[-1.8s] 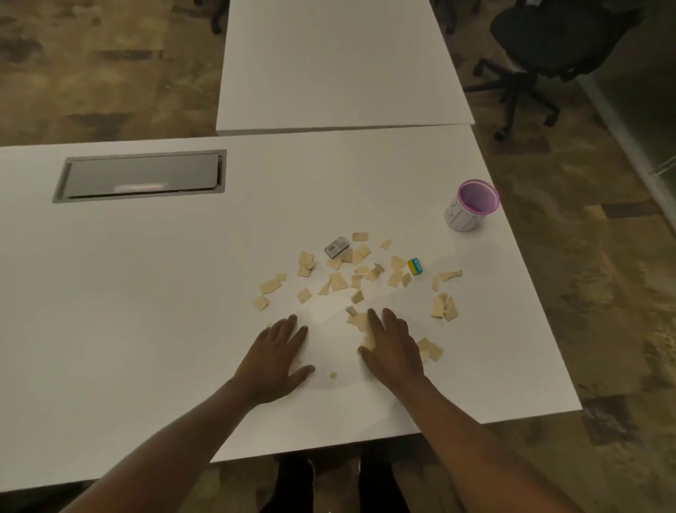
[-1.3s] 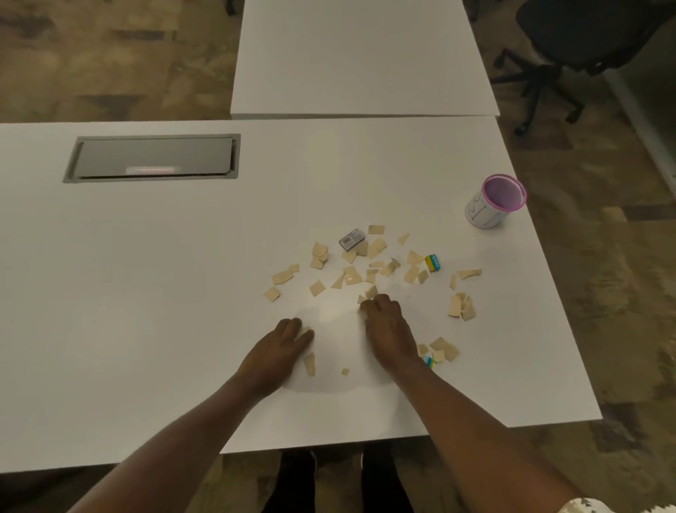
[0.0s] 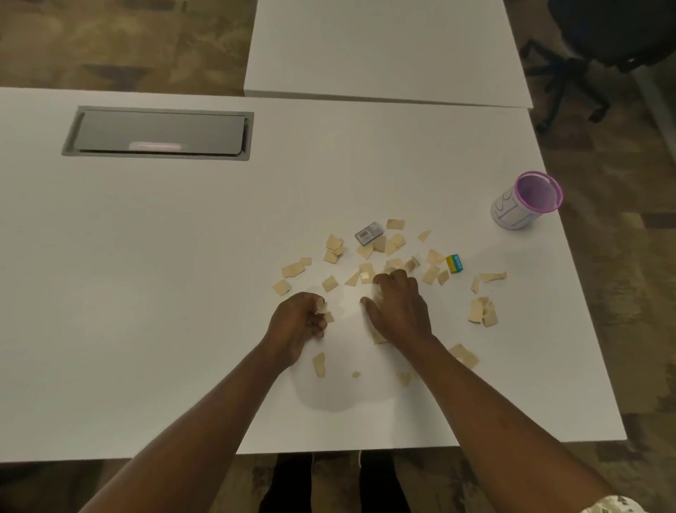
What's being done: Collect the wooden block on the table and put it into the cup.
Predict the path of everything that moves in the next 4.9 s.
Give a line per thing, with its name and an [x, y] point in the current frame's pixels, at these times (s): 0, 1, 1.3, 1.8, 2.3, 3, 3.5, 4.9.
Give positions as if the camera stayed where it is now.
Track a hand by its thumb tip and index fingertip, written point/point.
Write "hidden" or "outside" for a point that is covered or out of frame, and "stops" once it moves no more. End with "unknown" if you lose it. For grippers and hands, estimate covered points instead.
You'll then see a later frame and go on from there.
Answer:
bunch of flat wooden pieces: [380, 286] [370, 302] [386, 282] [393, 275] [371, 267] [366, 274] [362, 285] [525, 227]
bunch of flat wooden pieces: [322, 312] [327, 311] [326, 299] [323, 297] hidden hidden hidden [476, 215]
left hand: [316, 310]/[322, 309] [329, 319]/[322, 313] [328, 310]/[324, 307] [321, 298]/[331, 291] [335, 276]/[321, 269] [332, 282]/[326, 278] [327, 286]/[326, 289] [488, 187]/[493, 206]
right hand: [364, 301]/[378, 283] [368, 306]/[374, 311] [381, 279]/[381, 274] [393, 261]/[387, 264] [360, 263]/[375, 260] [350, 275]/[368, 262] [360, 281]/[366, 279] [549, 191]/[535, 208]

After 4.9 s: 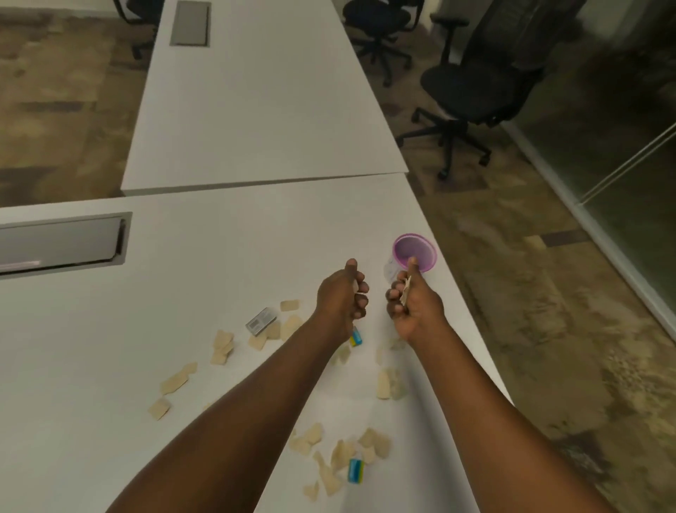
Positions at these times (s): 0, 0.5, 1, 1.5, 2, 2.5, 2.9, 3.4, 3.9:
bunch of flat wooden pieces: [406, 290] [429, 256] [410, 257] [405, 264] [405, 264] [405, 264] hidden hidden hidden
bunch of flat wooden pieces: [356, 288] [406, 251] [409, 254] [406, 265] [406, 265] hidden hidden hidden hidden
bunch of flat wooden pieces: hidden hidden hidden hidden hidden [164, 387] [175, 386] [202, 378] [188, 394]
bunch of flat wooden pieces: hidden hidden hidden hidden hidden [278, 333] [258, 344] [235, 378] [236, 387]
left hand: [354, 263]/[361, 281] [401, 218]/[416, 235] [413, 201]/[410, 231] [411, 200]/[408, 231] [366, 257]/[375, 278] [244, 379]/[234, 360] [203, 415]/[174, 382] [215, 408]/[213, 361] [215, 443]/[200, 392]
right hand: [409, 258]/[400, 276] [444, 234]/[433, 240] [430, 235]/[423, 243] [433, 228]/[424, 238] [385, 275]/[376, 278] [278, 349]/[288, 322] [262, 387]/[268, 341] [252, 405]/[244, 360] [231, 434]/[253, 376]

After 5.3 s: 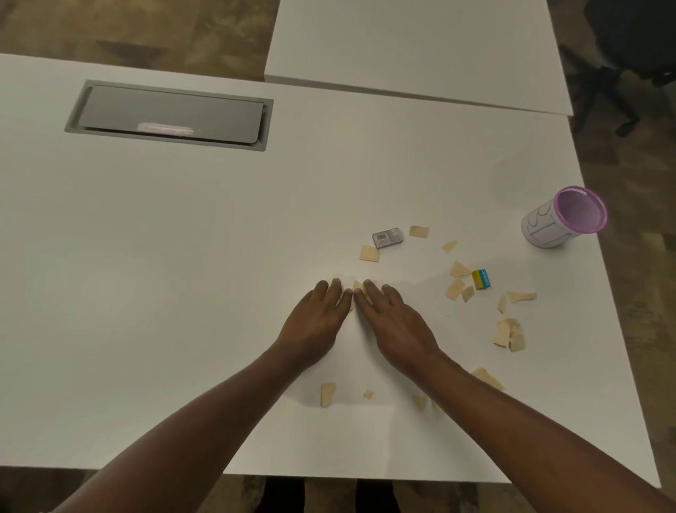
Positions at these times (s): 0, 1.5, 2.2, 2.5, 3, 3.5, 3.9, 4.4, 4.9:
bunch of flat wooden pieces: [342, 289] [402, 262] [579, 207] [572, 214] [567, 217] stops
bunch of flat wooden pieces: [359, 289] [462, 262] [594, 207] [584, 208] [573, 224] stops
bunch of flat wooden pieces: hidden [433, 384] [433, 384] [433, 384] [433, 384] [433, 384] [433, 384] [416, 364] [408, 332]
left hand: [324, 309]/[340, 290] [404, 258]/[408, 250] [578, 189]/[589, 187] [581, 184]/[574, 182] [594, 187]/[599, 190] [560, 203]/[554, 211] [457, 272]/[460, 269] [371, 396]/[351, 337] [373, 368]/[358, 313]
right hand: [384, 315]/[366, 296] [461, 264]/[462, 254] [600, 209]/[598, 205] [588, 205]/[591, 204] [601, 187]/[589, 188] [584, 193]/[574, 192] [476, 273]/[472, 263] [394, 380]/[442, 342] [391, 362]/[405, 323]

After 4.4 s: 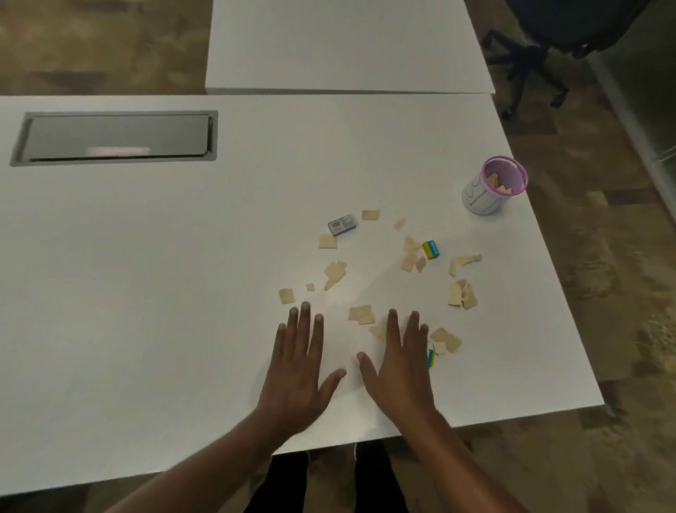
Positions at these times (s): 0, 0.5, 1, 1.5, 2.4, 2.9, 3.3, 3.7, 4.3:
bunch of flat wooden pieces: [382, 334] [371, 307] [371, 314] [365, 303] [355, 300] [379, 298] [378, 292] [382, 291] [436, 239]
bunch of flat wooden pieces: hidden hidden [310, 293] [311, 291] [326, 285] [320, 278] [314, 278] [334, 266] [338, 245]
left hand: [341, 367]/[317, 318] [341, 343]/[322, 296] [352, 375]/[343, 345] [323, 324]/[319, 290] [321, 300]/[324, 305] [316, 281]/[321, 267] [311, 248]/[320, 267] [334, 270]/[342, 253] [341, 244]/[340, 246]
right hand: [361, 349]/[399, 309] [358, 334]/[365, 298] [380, 372]/[371, 361] [349, 326]/[351, 288] [366, 312]/[356, 307] [374, 288]/[376, 289] [374, 289]/[374, 282] [376, 286]/[377, 279] [433, 232]/[434, 226]

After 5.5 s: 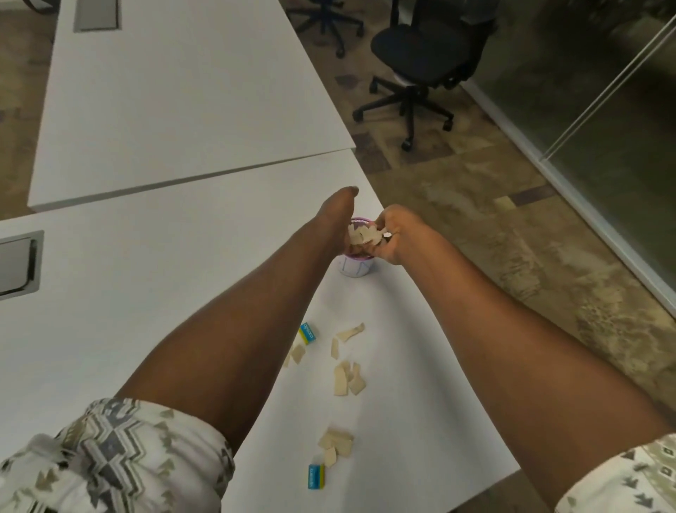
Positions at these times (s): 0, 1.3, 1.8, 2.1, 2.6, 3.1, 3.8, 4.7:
small blue and yellow box: [316, 476] [316, 476] [316, 476] [306, 476] [248, 458] hidden hidden hidden
bunch of flat wooden pieces: [369, 235] [354, 251] [354, 251] [354, 251] [354, 251] hidden hidden hidden
bunch of flat wooden pieces: [354, 237] [351, 251] [351, 251] [351, 251] [351, 251] hidden hidden hidden
bunch of flat wooden pieces: [216, 415] [216, 415] [216, 415] [216, 415] [216, 415] [215, 413] [220, 397] [231, 381]
bunch of flat wooden pieces: [335, 444] [335, 444] [328, 446] [327, 444] [333, 419] [335, 383] [327, 383] [326, 374]
left hand: [360, 193]/[356, 216] [292, 292]/[304, 323] [327, 507]/[318, 453] [308, 483]/[309, 459] [251, 435]/[256, 445] [231, 419]/[185, 410] [208, 419]/[202, 410] [225, 384]/[227, 388]
right hand: [381, 229]/[368, 229] [323, 323]/[320, 325] [330, 465]/[326, 421] [326, 454]/[322, 439] [337, 421]/[337, 421] [340, 394]/[337, 388] [329, 393]/[325, 372] [329, 366]/[326, 361]

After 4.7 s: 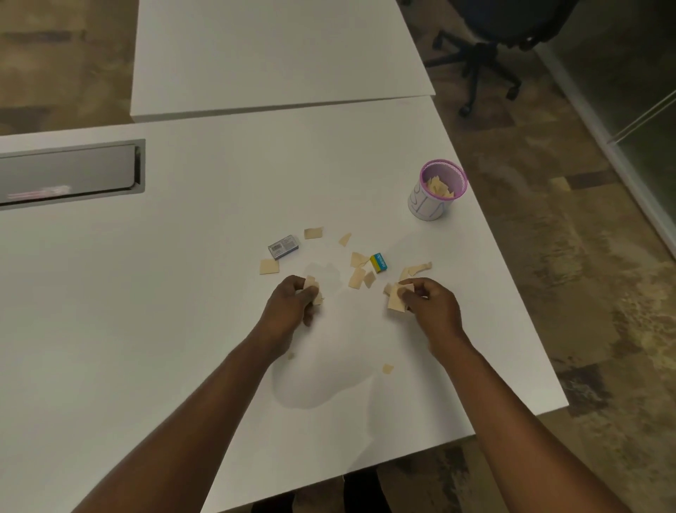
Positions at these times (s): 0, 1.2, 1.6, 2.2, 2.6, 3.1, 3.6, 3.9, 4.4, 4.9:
small grey box: [283, 246] [283, 246] [283, 246] [283, 246] [283, 246] [285, 246] [320, 223] [416, 173] hidden hidden
small blue and yellow box: [378, 262] [378, 262] [378, 262] [378, 262] [376, 260] [370, 272] [407, 234] [468, 183] [444, 176] [439, 180]
bunch of flat wooden pieces: [314, 291] hidden [444, 182] [444, 182] [444, 182] [444, 182] [444, 182] [444, 182] hidden hidden
bunch of flat wooden pieces: [399, 297] [450, 175] [446, 182] [446, 182] [446, 182] [446, 182] [446, 182] [446, 182] hidden hidden
right hand: [403, 290]/[401, 286] [468, 162]/[462, 160] [466, 162]/[459, 165] [402, 234]/[398, 237] [363, 288]/[366, 259] [368, 277]/[361, 273] [405, 238]/[407, 228] [465, 188]/[467, 177] [459, 185]/[455, 183] [451, 188]/[442, 194]

